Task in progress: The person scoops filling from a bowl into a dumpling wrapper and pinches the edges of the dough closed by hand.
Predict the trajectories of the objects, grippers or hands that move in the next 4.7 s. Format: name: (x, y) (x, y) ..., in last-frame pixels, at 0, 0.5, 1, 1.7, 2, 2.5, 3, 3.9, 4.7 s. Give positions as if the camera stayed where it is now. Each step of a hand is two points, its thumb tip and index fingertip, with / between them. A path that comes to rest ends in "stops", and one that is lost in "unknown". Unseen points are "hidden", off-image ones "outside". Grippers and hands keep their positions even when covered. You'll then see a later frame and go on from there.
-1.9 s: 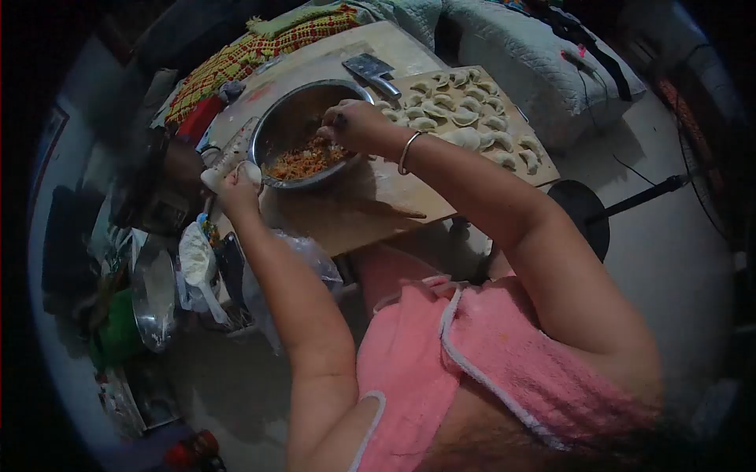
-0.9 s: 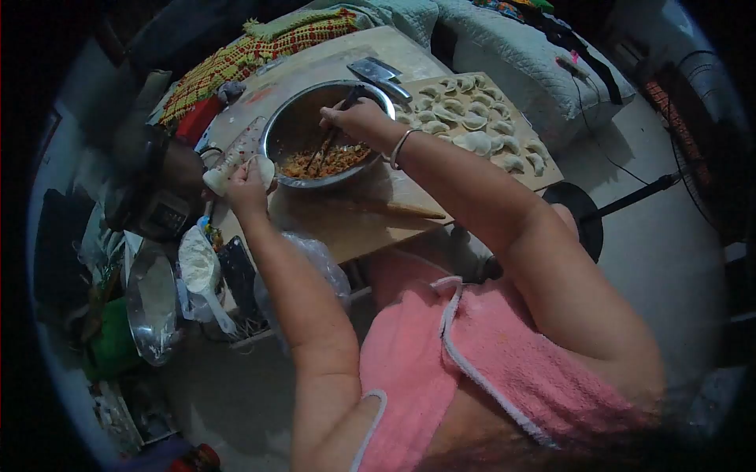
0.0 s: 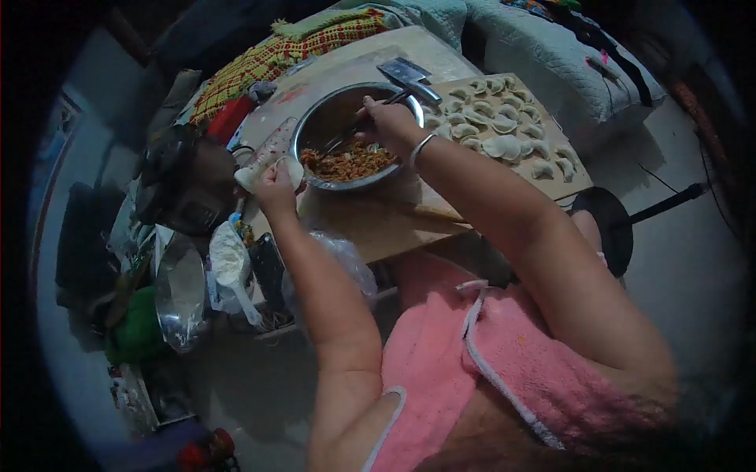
dumpling wrapper: (289, 171) (284, 169) (284, 172) (290, 169) (289, 168) (294, 162) (318, 145) (336, 144) (309, 155)
pair of dark chopsticks: (358, 125) (360, 121) (365, 119) (359, 130) (360, 127) (366, 111) (381, 109) (412, 114) (397, 128)
left hand: (281, 161)/(288, 162) (277, 158)/(274, 165) (280, 157)/(279, 164) (280, 159)/(278, 164) (278, 160)/(278, 165) (284, 153)/(277, 157) (314, 145)/(311, 157) (297, 122)/(330, 129) (276, 140)/(292, 146)
right hand: (365, 99)/(359, 116) (368, 96)/(361, 112) (357, 109)/(362, 115) (363, 101)/(358, 115) (368, 99)/(363, 112) (386, 76)/(377, 92) (365, 107)/(364, 105) (397, 113)/(407, 116) (401, 97)/(396, 118)

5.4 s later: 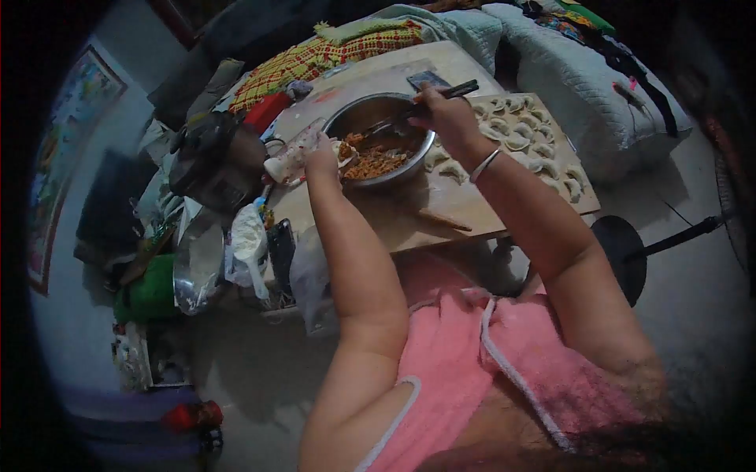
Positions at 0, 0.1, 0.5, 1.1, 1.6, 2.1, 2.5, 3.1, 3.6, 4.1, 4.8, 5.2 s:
dumpling wrapper: (343, 152) (350, 150) (360, 146) (361, 146) (395, 120) (524, 165) (548, 188) (558, 198) (557, 203) (557, 201) (559, 208) (561, 210)
pair of dark chopsticks: (412, 112) (411, 111) (390, 170) (413, 142) (418, 158) stops
left hand: (313, 131)/(319, 140) (328, 130)/(339, 147) (329, 126)/(350, 135) (342, 130)/(356, 131) (390, 109)/(397, 106) (529, 138)/(527, 150) (550, 167)/(537, 167) (562, 213)/(562, 196) (553, 197)/(554, 191) (550, 209)/(552, 200) (555, 213)/(559, 209) (561, 215)/(563, 210)
right hand: (427, 84)/(417, 98) (411, 93)/(407, 103) (384, 184)/(384, 176) (405, 156)/(406, 150) (446, 122)/(434, 115) (557, 142)/(516, 140) (582, 169)/(545, 166) (582, 183)/(549, 180) (578, 185)/(553, 183) (561, 205)/(548, 187) (567, 200)/(553, 193) (562, 204)/(548, 194)

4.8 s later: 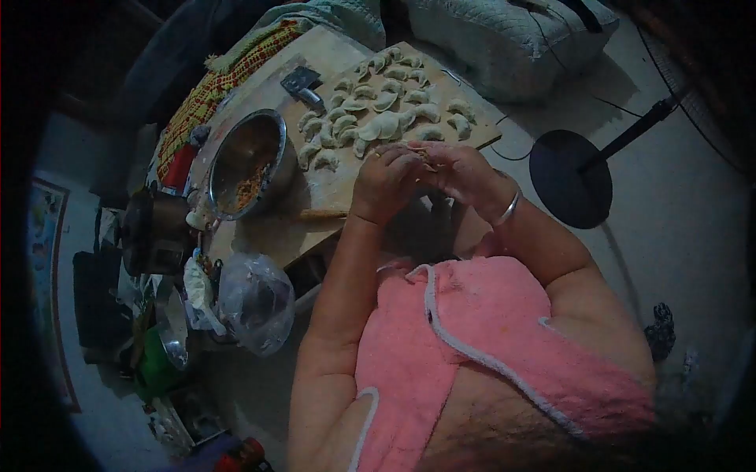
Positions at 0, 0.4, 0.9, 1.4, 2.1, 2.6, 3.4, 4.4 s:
dumpling wrapper: (423, 158) (425, 160) (430, 164) (431, 165) (432, 165) (426, 164) (426, 166) (399, 151)
left hand: (419, 166)/(420, 161) (423, 167)/(422, 160) (420, 163)/(423, 146) (423, 163)/(429, 151) (423, 163)/(424, 157) (406, 158)/(413, 148) (430, 177)/(427, 147) (406, 162)/(394, 140)

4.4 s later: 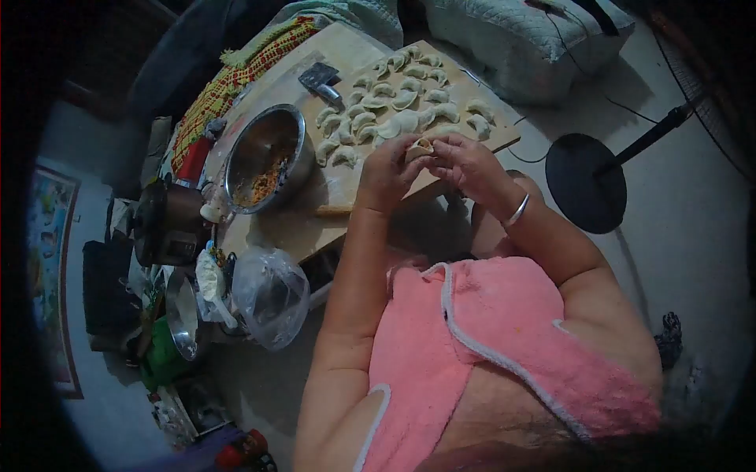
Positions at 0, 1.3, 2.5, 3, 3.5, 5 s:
left hand: (426, 161)/(415, 139) (429, 161)/(423, 144) (431, 161)/(424, 146) (433, 164)/(427, 146) (432, 161)/(423, 140) (441, 168)/(433, 134)
right hand: (439, 141)/(426, 143) (440, 157)/(436, 142) (442, 157)/(435, 149) (441, 150)/(439, 149) (442, 154)/(435, 148) (443, 153)/(442, 152)

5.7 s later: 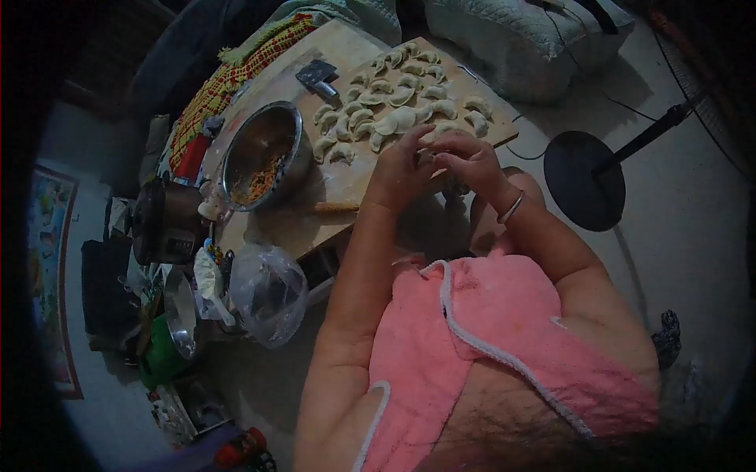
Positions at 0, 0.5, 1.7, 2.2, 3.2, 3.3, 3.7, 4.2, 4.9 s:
left hand: (441, 163)/(430, 129) (447, 167)/(436, 130) (431, 160)/(427, 138) (435, 154)/(430, 143) (436, 151)/(432, 145) (436, 151)/(432, 145) (442, 158)/(431, 134) stops
right hand: (439, 157)/(432, 147) (443, 151)/(439, 147) (452, 135)/(442, 136) (452, 137)/(443, 137) (442, 143)/(435, 139) (442, 143)/(436, 140) (442, 147)/(435, 142) (446, 143)/(441, 138) (442, 147)/(442, 142)

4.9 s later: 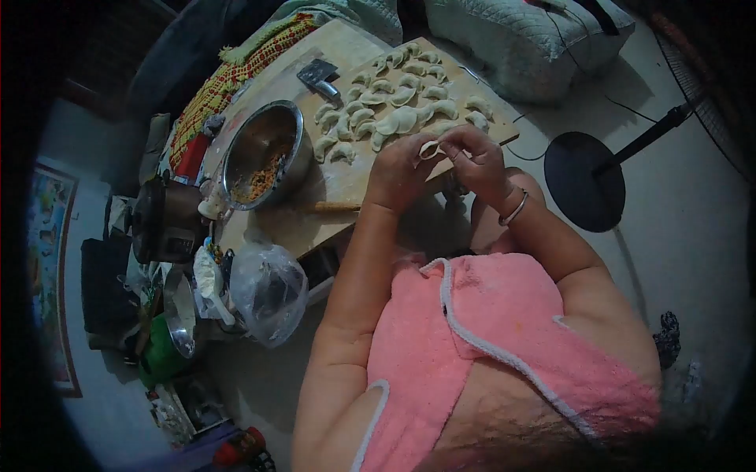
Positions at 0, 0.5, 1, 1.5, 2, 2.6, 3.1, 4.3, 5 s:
dumpling wrapper: (429, 151) (428, 153) (418, 150) (406, 146) (410, 149) (413, 148) stops
left hand: (441, 157)/(435, 139) (436, 160)/(432, 140) (429, 159)/(431, 138) (424, 152)/(414, 132) (434, 157)/(427, 139) (433, 155)/(427, 140) (428, 160)/(425, 149) (432, 162)/(425, 150) (435, 164)/(429, 155)
right hand: (444, 147)/(443, 142) (460, 124)/(459, 119) (284, 119)/(283, 106) (421, 144)/(407, 127) (421, 142)/(414, 141) (427, 144)/(416, 130) (420, 158)/(416, 153) stops

